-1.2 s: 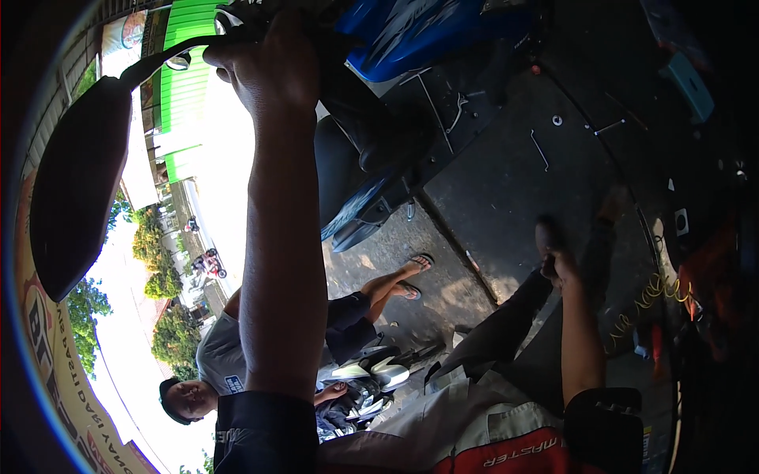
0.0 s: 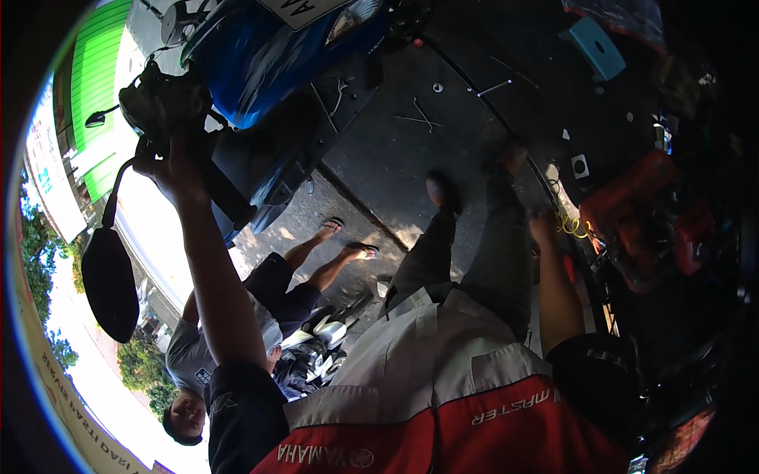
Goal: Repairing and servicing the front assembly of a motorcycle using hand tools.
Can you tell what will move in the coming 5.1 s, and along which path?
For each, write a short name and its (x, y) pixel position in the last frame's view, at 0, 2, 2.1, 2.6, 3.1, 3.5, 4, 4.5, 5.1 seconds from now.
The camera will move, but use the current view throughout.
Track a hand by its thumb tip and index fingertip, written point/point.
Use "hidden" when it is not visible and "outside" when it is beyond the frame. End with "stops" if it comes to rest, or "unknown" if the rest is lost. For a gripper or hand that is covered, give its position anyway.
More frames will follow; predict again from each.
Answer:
dark grey towel: hidden (716, 219) (716, 219) (697, 213) (730, 257) hidden hidden hidden (526, 181)
right hand: (532, 211)/(536, 207) (726, 246)/(722, 246) (707, 239)/(704, 241) (690, 232)/(686, 239) (732, 282)/(731, 288) unknown

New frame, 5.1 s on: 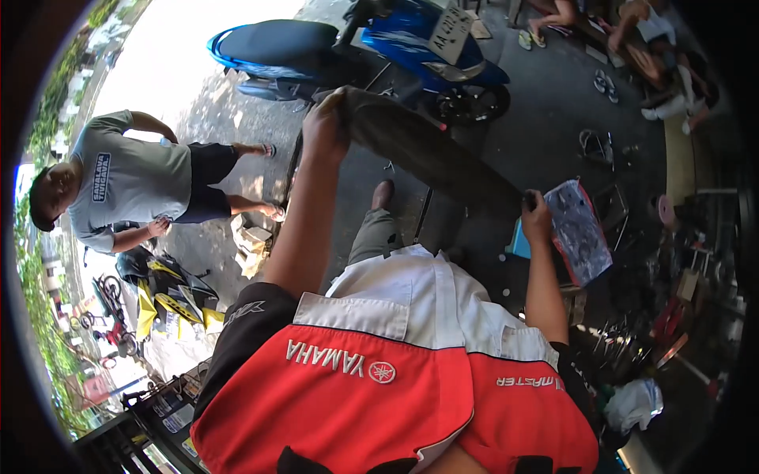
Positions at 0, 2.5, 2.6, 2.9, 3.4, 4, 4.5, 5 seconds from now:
dark grey towel: (429, 152) (447, 43) (447, 43) hidden hidden hidden hidden hidden
left hand: (343, 91)/(352, 84) (467, 173)/(475, 176) (474, 173)/(481, 175) (565, 193)/(566, 197) (666, 343)/(666, 339) (626, 267)/(623, 264) (661, 330)/(659, 326) (657, 334)/(656, 331)
right hand: (525, 199)/(529, 193) (518, 338)/(521, 337) (525, 339)/(527, 339) (592, 354)/(588, 353) (591, 396)/(587, 394) (625, 398)/(621, 399) (658, 365)/(655, 366) (645, 341)/(644, 341)

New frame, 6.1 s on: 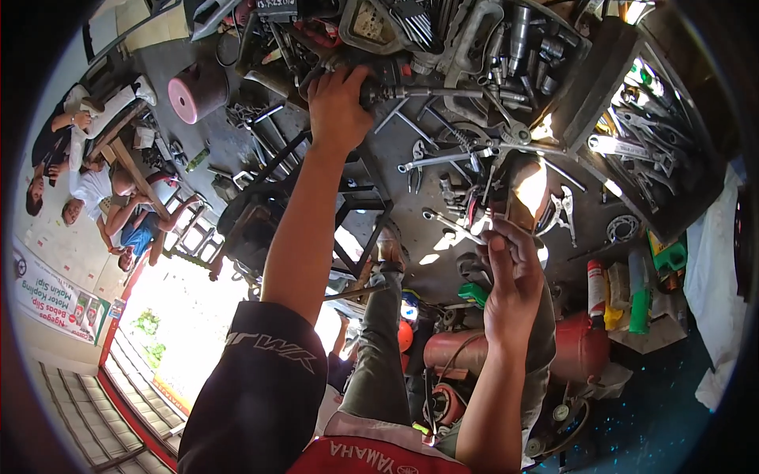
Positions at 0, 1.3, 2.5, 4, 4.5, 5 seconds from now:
cordless impact driver: (350, 81) (467, 233) (492, 143) outside hidden hidden
left hand: (368, 105)/(367, 70) (470, 189)/(459, 177) (486, 180)/(476, 153) outside outside (484, 315)/(482, 319)
right hand: (496, 235)/(493, 224) (500, 265)/(519, 204) (494, 135)/(516, 75) unknown

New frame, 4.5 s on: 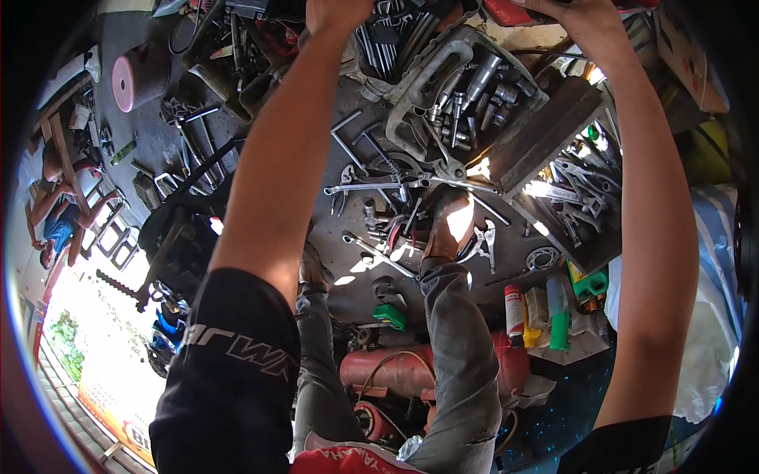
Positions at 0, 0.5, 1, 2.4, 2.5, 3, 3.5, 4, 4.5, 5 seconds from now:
bunch of small hand tools: hidden (404, 334) (328, 356) (290, 401) (303, 409) (304, 402) (196, 376) (196, 396) (202, 391) (196, 389)
left hand: (370, 4)/(354, 10) (408, 340)/(405, 343) (325, 361)/(334, 360) (290, 399)/(294, 402) (304, 407)/(307, 410) (304, 398)/(307, 400) (190, 376)/(196, 369) (192, 397)/(192, 392) (198, 389)/(203, 386) (194, 389)/(191, 385)
right hand: outside (504, 228)/(508, 218) (391, 332)/(400, 312) (209, 234)/(212, 229) (200, 192)/(207, 190) (183, 154)/(188, 150) (192, 388)/(191, 379) (191, 397)/(192, 392) (197, 390)/(201, 388) (185, 373)/(187, 373)

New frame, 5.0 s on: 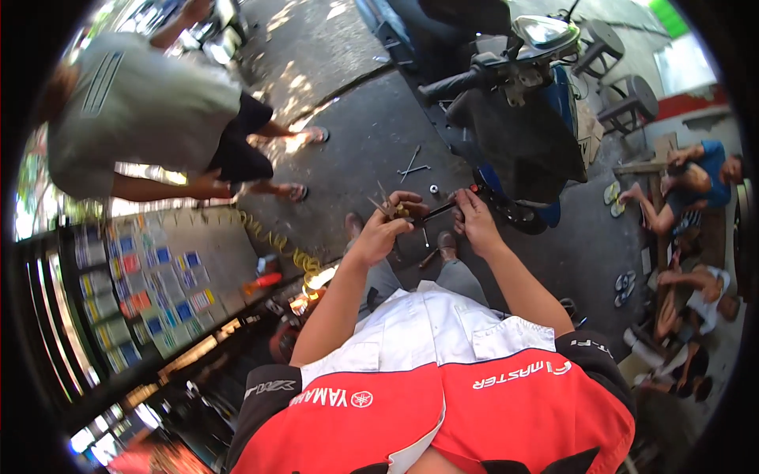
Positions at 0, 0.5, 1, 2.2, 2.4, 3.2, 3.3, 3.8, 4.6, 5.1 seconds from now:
bunch of small hand tools: (393, 210) (406, 70) (317, 181) hidden hidden hidden hidden hidden hidden hidden
screwdriver with striped black handle: (441, 210) (421, 180) (354, 283) (493, 148) (501, 137) (508, 107) (513, 111) (520, 124) (504, 108) (505, 110)
left hand: (409, 228)/(419, 201) (420, 72)/(412, 72) (314, 187)/(305, 186) (519, 65)/(537, 50) (522, 63)/(541, 53) (529, 60)/(537, 58) (529, 59)/(537, 57) (528, 58)/(535, 56) (530, 58)/(538, 56) (529, 58)/(533, 62)
right hand: (460, 195)/(451, 203) (417, 179)/(421, 179) (344, 276)/(348, 279) (489, 142)/(500, 145) (496, 131)/(507, 133) (501, 106)/(514, 107) (509, 112)/(523, 118) (512, 116)/(524, 122) (502, 111)/(513, 120) (500, 113)/(511, 117)

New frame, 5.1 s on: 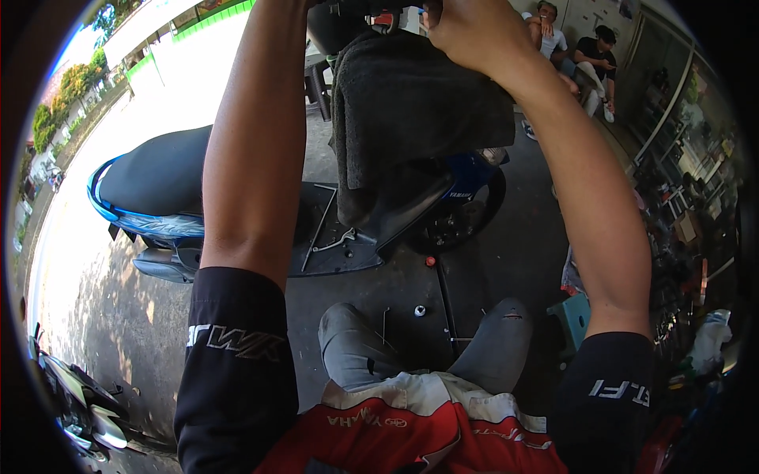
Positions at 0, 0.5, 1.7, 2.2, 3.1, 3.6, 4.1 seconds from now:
screwdriver with striped black handle: (433, 11) (450, 7) hidden hidden hidden (481, 25) (455, 6)
right hand: (438, 13)/(444, 15) (447, 6)/(451, 6) outside outside (474, 2)/outside (455, 17)/(457, 8) (449, 9)/(454, 1)

